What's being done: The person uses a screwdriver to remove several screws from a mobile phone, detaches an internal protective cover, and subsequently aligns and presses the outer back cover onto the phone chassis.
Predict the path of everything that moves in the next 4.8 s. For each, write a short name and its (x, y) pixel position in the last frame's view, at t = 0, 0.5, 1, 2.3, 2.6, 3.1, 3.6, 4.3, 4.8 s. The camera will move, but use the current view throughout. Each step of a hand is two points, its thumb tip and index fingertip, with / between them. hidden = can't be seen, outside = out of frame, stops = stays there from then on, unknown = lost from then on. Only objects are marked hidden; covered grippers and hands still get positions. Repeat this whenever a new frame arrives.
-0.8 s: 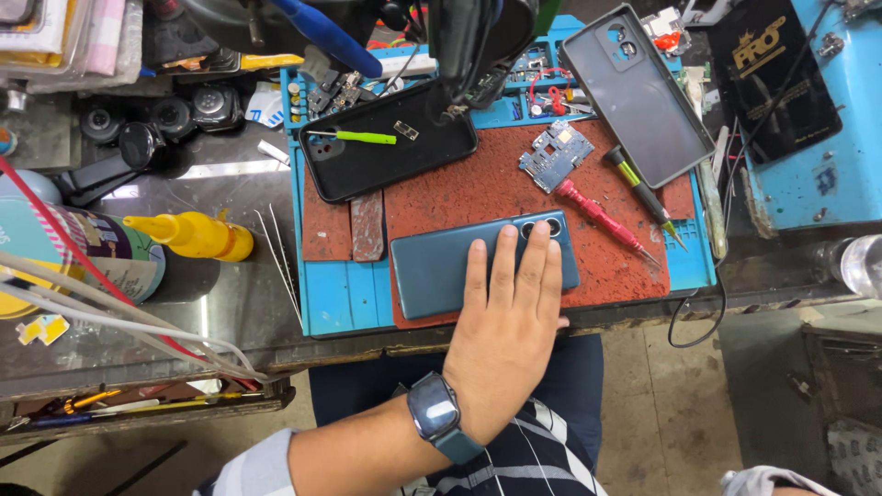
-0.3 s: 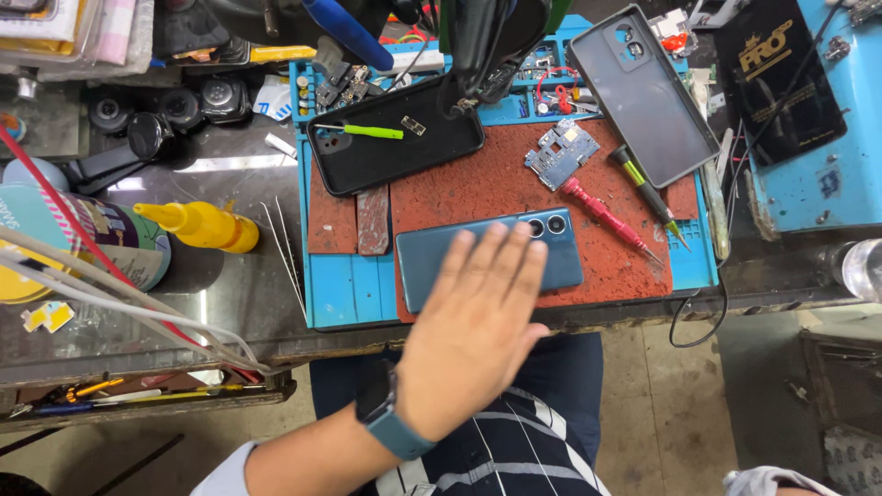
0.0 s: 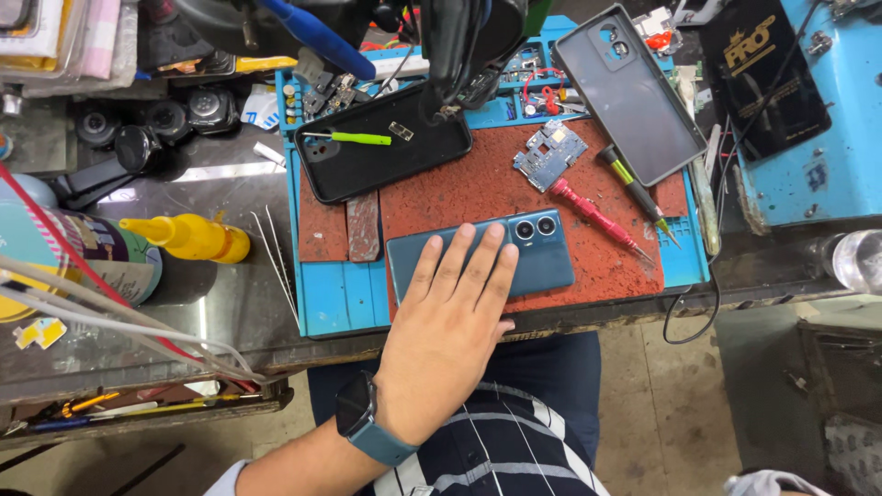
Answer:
red screwdriver: (599, 219) (599, 219) (599, 219) (593, 225) (626, 284) (564, 332) (579, 328) (495, 344) (579, 327)
black smartphone with lit screen: hidden (812, 275) (728, 193) (692, 200) stops
left hand: (511, 327)/(509, 246) (511, 331)/(509, 250) (510, 331)/(509, 250) (423, 326)/(423, 295) (427, 326)/(420, 290) (431, 329)/(422, 290) (430, 324)/(423, 288) (435, 336)/(429, 283) (435, 349)/(414, 287)

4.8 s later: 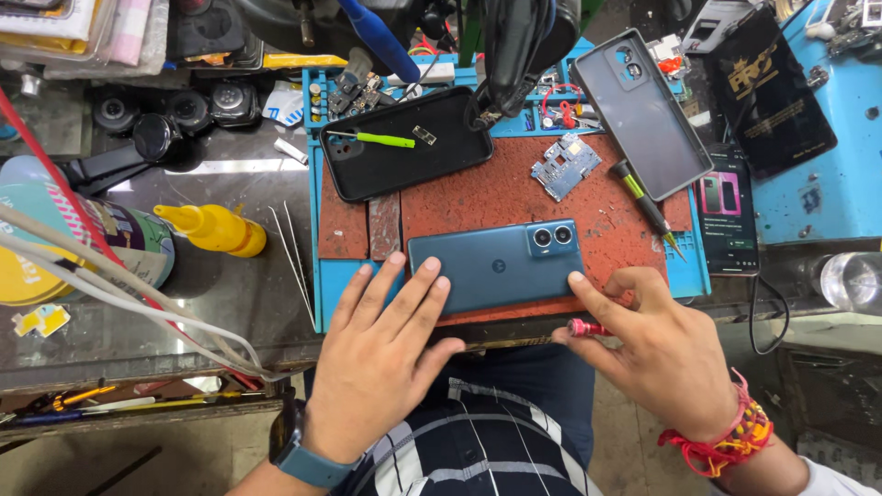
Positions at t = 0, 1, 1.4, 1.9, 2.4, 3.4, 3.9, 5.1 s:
blue phone back cover: (496, 267) (496, 267) (496, 267) (496, 267) (502, 268) (503, 234) (503, 232) (504, 275)
red screwdriver: (597, 329) (635, 229) (680, 207) (621, 264) (590, 285) (636, 223) (642, 238) (670, 236)
left hand: (458, 345)/(440, 283) (549, 328)/(556, 262) (547, 329)/(553, 262) (530, 370)/(533, 285) (460, 330)/(454, 273) (414, 256)/(427, 229) (421, 252)/(422, 230) (403, 284)/(417, 264)
right hand: (563, 341)/(577, 280) (622, 234)/(625, 206) (678, 211)/(687, 190) (622, 273)/(605, 253) (553, 314)/(545, 257) (579, 248)/(567, 217) (580, 230)/(576, 214) (640, 233)/(642, 202)

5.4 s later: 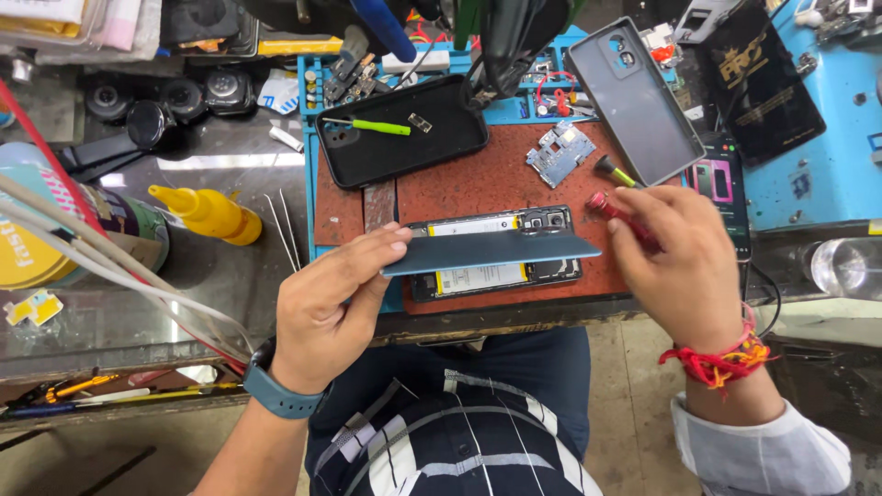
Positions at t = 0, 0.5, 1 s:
right hand: (626, 220)/(631, 193) (737, 166)/(749, 110) (787, 231)/(792, 178)

